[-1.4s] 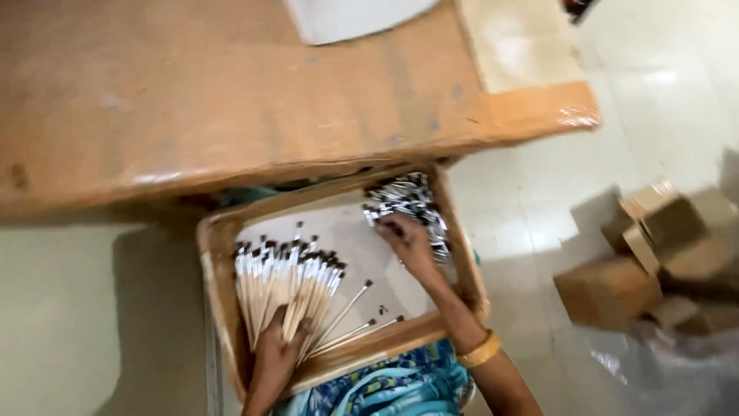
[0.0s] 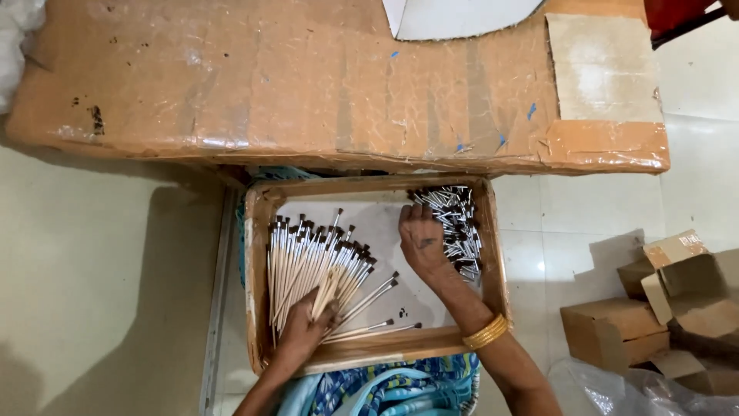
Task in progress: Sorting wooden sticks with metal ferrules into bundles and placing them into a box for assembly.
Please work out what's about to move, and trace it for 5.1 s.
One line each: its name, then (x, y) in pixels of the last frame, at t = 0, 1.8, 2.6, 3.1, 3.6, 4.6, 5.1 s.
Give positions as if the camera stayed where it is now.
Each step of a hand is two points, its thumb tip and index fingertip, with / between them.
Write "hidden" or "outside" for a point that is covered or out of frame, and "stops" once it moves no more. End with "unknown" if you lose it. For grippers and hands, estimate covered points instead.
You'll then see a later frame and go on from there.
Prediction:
bundle of wooden sticks: (324, 296) hidden (362, 299) (335, 303) (335, 301) (352, 308) (338, 305)
right hand: (414, 227)/(411, 217) (412, 256)/(411, 248) (417, 269)/(417, 271) (429, 223)/(429, 220) (435, 220)/(436, 215) (405, 258)/(405, 260) (406, 254)/(405, 253)

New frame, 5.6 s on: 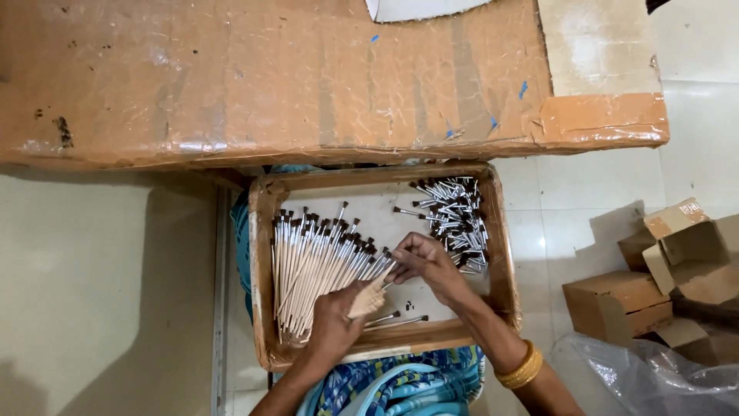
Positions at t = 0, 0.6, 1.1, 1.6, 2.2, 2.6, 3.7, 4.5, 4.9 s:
bundle of wooden sticks: (365, 300) (341, 289) (346, 288) (346, 289) (321, 298) (329, 288) (341, 290) (333, 270) (337, 276)
metal ferrule with bristles: (405, 211) (399, 240) (408, 245) (403, 256) hidden hidden hidden hidden hidden
metal ferrule with bristles: hidden hidden hidden hidden hidden hidden hidden (400, 226) (395, 252)
left hand: (366, 302)/(370, 289) (362, 285)/(369, 271) (367, 283)/(374, 279) (371, 287)/(376, 283) (338, 301)/(342, 290) (346, 285)/(346, 284) (332, 306)/(336, 280) (352, 273)/(358, 260) (363, 278)/(369, 269)
right hand: (400, 250)/(397, 253) (400, 230)/(398, 234) (415, 234)/(411, 241) (411, 244)/(410, 249) (430, 207)/(429, 195) (443, 214)/(437, 199) (438, 196)/(434, 190) (405, 222)/(407, 217) (400, 244)/(402, 245)

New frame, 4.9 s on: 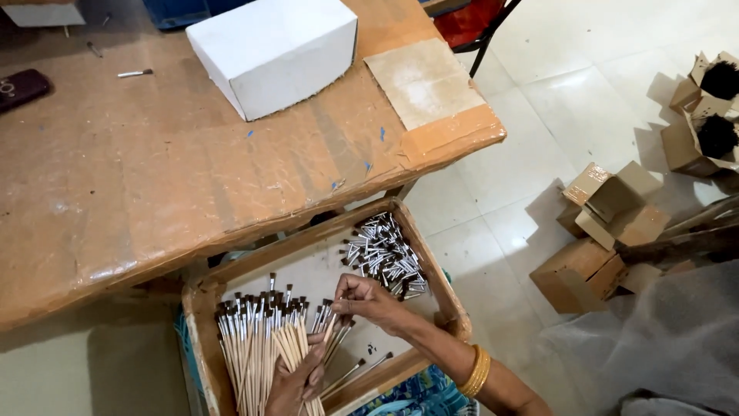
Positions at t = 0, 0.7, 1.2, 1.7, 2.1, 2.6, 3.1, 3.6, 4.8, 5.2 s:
bundle of wooden sticks: (297, 361) (282, 369) (290, 366) (302, 370) (295, 370) (313, 376) (306, 373) (298, 371) (289, 382) (301, 377)
metal ferrule with bristles: hidden hidden hidden hidden (353, 284) (350, 325) hidden hidden hidden hidden
left hand: (321, 352)/(326, 341) (295, 374)/(300, 364) (299, 364)/(300, 351) (317, 360)/(321, 348) (314, 363)/(315, 346) (328, 365)/(336, 354) (313, 377)/(311, 356) (315, 362)/(316, 349) (304, 379)/(309, 371) (315, 363)/(321, 354)
right hand: (336, 305)/(340, 305) (353, 276)/(346, 267) (360, 264)/(356, 259) (361, 281)/(359, 278) (356, 289)/(355, 281) (349, 314)/(352, 316) (361, 304)/(346, 297) (354, 294)/(353, 287) (343, 304)/(334, 295) (342, 302)/(339, 301)

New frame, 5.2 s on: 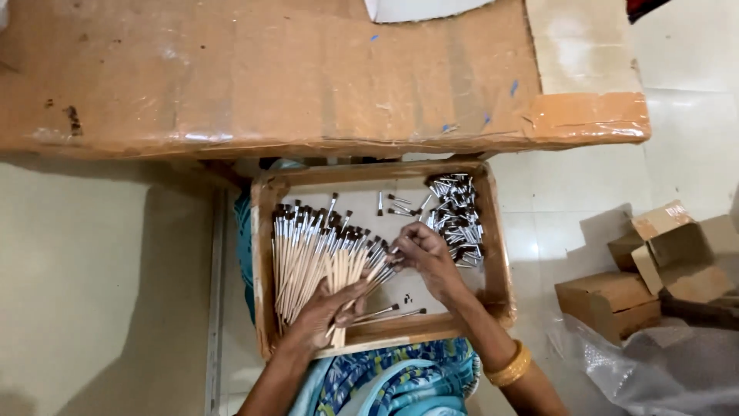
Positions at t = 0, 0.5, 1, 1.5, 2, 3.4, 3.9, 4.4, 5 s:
bundle of wooden sticks: (342, 292) (360, 296) (311, 281) (333, 280) (342, 287) hidden hidden (313, 270) (325, 281)
metal ferrule with bristles: (394, 250) (384, 264) hidden hidden hidden hidden hidden hidden hidden
metal ferrule with bristles: (380, 203) (380, 203) (383, 220) (386, 238) hidden hidden hidden hidden hidden
left hand: (360, 285)/(366, 280) (358, 303)/(362, 279) (323, 288)/(328, 282) (352, 272)/(361, 264) (339, 294)/(340, 272) unknown
right hand: (403, 240)/(400, 238) (387, 256)/(386, 258) (378, 206)/(373, 195) (394, 227)/(392, 229) (388, 236)/(388, 235) unknown

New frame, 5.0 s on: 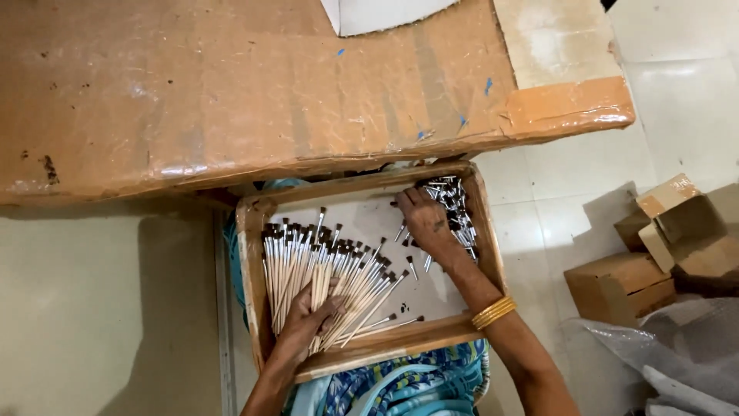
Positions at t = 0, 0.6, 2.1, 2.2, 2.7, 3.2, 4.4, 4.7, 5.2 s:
bundle of wooden sticks: (320, 295) (332, 297) (354, 293) (350, 290) (322, 295) (335, 300) (340, 297) (339, 302) (326, 295)
metal ferrule with bristles: (396, 205) (390, 254) hidden hidden hidden hidden hidden hidden hidden
metal ferrule with bristles: hidden hidden hidden hidden (388, 211) (387, 260) hidden hidden hidden
metal ferrule with bristles: hidden hidden hidden hidden hidden hidden (399, 242) (395, 261) hidden
left hand: (338, 298)/(339, 284) (353, 293)/(365, 280) (355, 302)/(358, 290) (344, 304)/(345, 284) (334, 291)/(337, 288) (358, 294)/(363, 286) (348, 294)/(355, 289) (360, 295)/(363, 289) (334, 302)/(326, 285)
right hand: (407, 210)/(399, 200) (399, 242)/(397, 243) (379, 258)/(378, 263) (385, 246)/(379, 249) (387, 223)/(389, 219) (391, 250)/(391, 252) (399, 244)/(400, 244) (399, 252)/(400, 255) (382, 235)/(391, 233)

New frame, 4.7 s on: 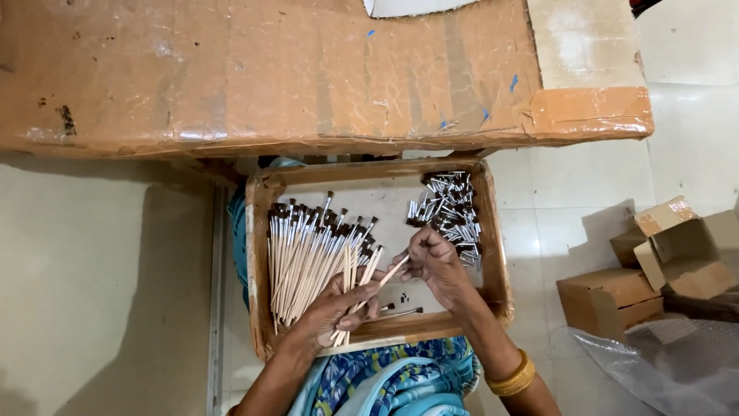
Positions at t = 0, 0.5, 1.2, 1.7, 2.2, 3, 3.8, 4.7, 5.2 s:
bundle of wooden sticks: (350, 291) (334, 284) (341, 286) (347, 288) (326, 278) (349, 286) (317, 282) (338, 287) (323, 279)
metal ferrule with bristles: hidden hidden (411, 220) (399, 255) hidden hidden hidden hidden hidden
metal ferrule with bristles: hidden hidden hidden hidden hidden hidden (413, 179) (395, 250) hidden
left hand: (372, 286)/(374, 280) (342, 292)/(335, 274) (360, 280)/(370, 268) (376, 287)/(379, 284) (336, 288)/(340, 275) (367, 277)/(375, 272) (329, 281)/(335, 266) (361, 281)/(370, 276) (330, 288)/(335, 278)
right hand: (415, 246)/(415, 250) (396, 229)/(405, 228) (412, 225)/(412, 222) (403, 247)/(403, 248) (399, 217)/(401, 209) (405, 238)/(403, 240) (406, 208)/(404, 199) (399, 241)/(398, 244) (415, 193)/(421, 187)

